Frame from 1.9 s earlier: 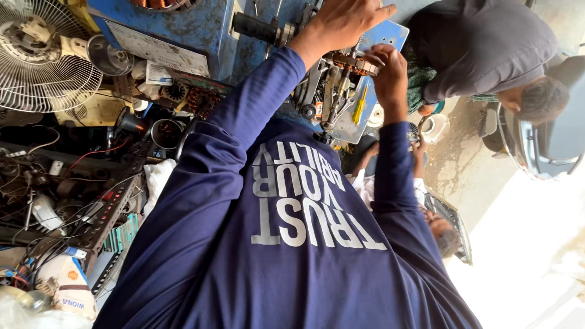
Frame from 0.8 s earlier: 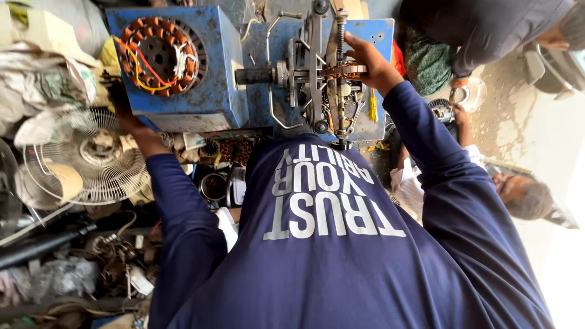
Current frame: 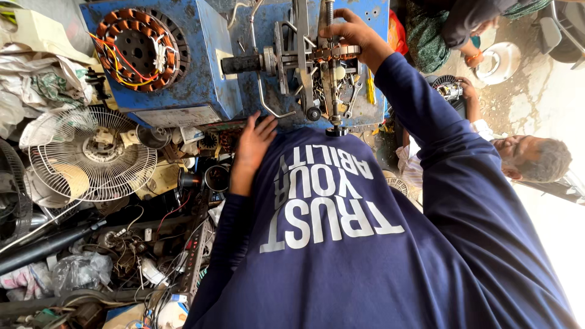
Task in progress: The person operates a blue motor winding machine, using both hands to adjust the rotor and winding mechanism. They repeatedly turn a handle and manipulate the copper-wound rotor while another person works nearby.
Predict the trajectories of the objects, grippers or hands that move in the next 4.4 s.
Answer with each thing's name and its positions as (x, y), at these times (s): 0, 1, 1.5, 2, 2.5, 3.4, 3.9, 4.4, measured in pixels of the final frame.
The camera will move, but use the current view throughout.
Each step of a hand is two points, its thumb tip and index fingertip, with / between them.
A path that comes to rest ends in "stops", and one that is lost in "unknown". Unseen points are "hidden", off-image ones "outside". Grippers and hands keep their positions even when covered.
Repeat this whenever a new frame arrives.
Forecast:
left hand: (240, 121)/(253, 114) (257, 104)/(252, 101) (192, 130)/(196, 130) (106, 92)/(114, 79) (111, 88)/(113, 77) (106, 83)/(110, 69) stops

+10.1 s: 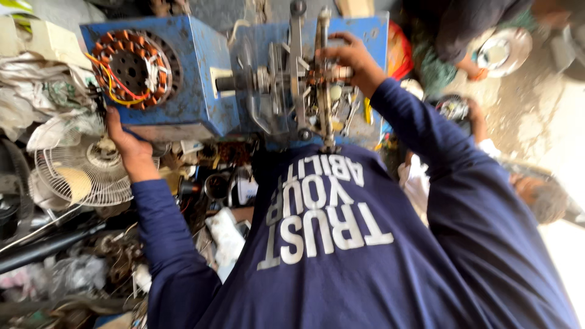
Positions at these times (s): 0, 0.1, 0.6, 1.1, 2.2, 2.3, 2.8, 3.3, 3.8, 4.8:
left hand: (112, 112)/(119, 95) (113, 111)/(120, 97) (122, 114)/(126, 104) (118, 110)/(124, 98) (122, 108)/(130, 101) (121, 106)/(128, 97) (118, 108)/(121, 99) stops

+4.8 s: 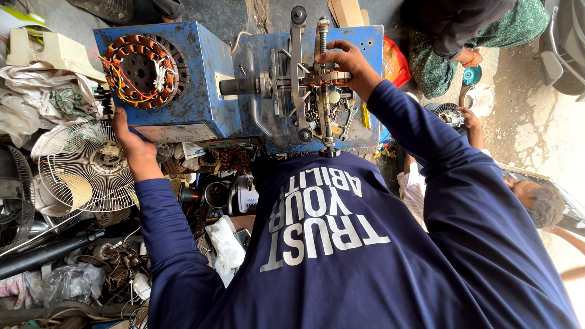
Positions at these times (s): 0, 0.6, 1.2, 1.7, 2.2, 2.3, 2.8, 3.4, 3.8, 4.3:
copper-wound stator on a steel spindle: (328, 78) (329, 77) (329, 76) (330, 76) (329, 75) (329, 76) (337, 78) (343, 85) stops
left hand: (120, 112)/(122, 102) (120, 111)/(121, 102) (121, 111)/(121, 103) (121, 110)/(121, 103) (121, 109)/(121, 99) (121, 109)/(122, 99) (118, 119)/(113, 116) (323, 66)/(327, 63) (343, 69)/(336, 65) (342, 78)/(335, 74)
right hand: (320, 61)/(326, 45) (320, 60)/(327, 46) (320, 59)/(328, 47) (320, 60)/(329, 46) (323, 59)/(332, 46) (343, 45)/(344, 40) (323, 90)/(345, 61) (352, 87)/(358, 73) (363, 91)/(361, 76) (338, 101)/(339, 102)

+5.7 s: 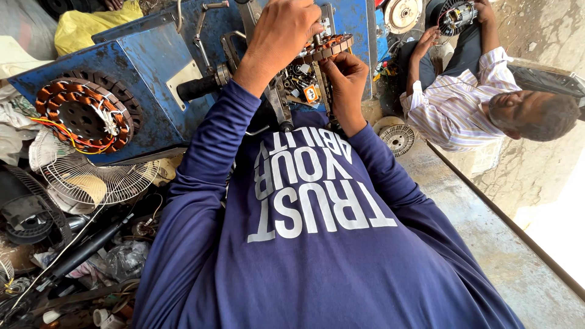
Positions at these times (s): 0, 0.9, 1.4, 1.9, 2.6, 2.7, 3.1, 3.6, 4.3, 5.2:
copper-wound stator on a steel spindle: (327, 49) (325, 50) (325, 50) (322, 52) (317, 52) stops
yellow screwdriver: hidden hidden hidden (345, 69) (355, 73) (350, 81) (343, 92) (342, 95) (339, 90) (338, 80)
left hand: (323, 27)/(306, 24) (315, 20)/(301, 18) (317, 14)/(308, 4) (318, 61)/(307, 21) (316, 61)/(313, 49) stops
right hand: (325, 61)/(325, 63) (333, 64)/(338, 63) (342, 63)/(345, 61) (344, 84)/(349, 69) (369, 88)/(363, 81) (360, 92)/(361, 84) (345, 101)/(353, 96) (344, 101)/(349, 96) (342, 101)/(345, 96) (344, 84)/(346, 78)

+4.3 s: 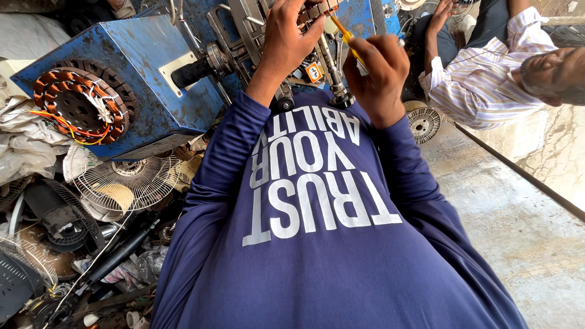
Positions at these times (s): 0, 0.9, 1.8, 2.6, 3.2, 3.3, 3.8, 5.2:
yellow screwdriver: (347, 37) (349, 35) (363, 31) (352, 16) hidden hidden hidden hidden
left hand: (324, 17)/(318, 0) (324, 17)/(319, 0) (316, 17)/(307, 6) outside (313, 18)/outside (315, 18)/outside (316, 20)/outside (318, 19)/outside
right hand: (352, 51)/(354, 43) (356, 38)/(358, 31) (365, 41)/(372, 36) (329, 37)/(333, 28) (321, 27)/(325, 23) (321, 27)/(324, 28) (325, 25)/(332, 22) (324, 27)/(332, 22)

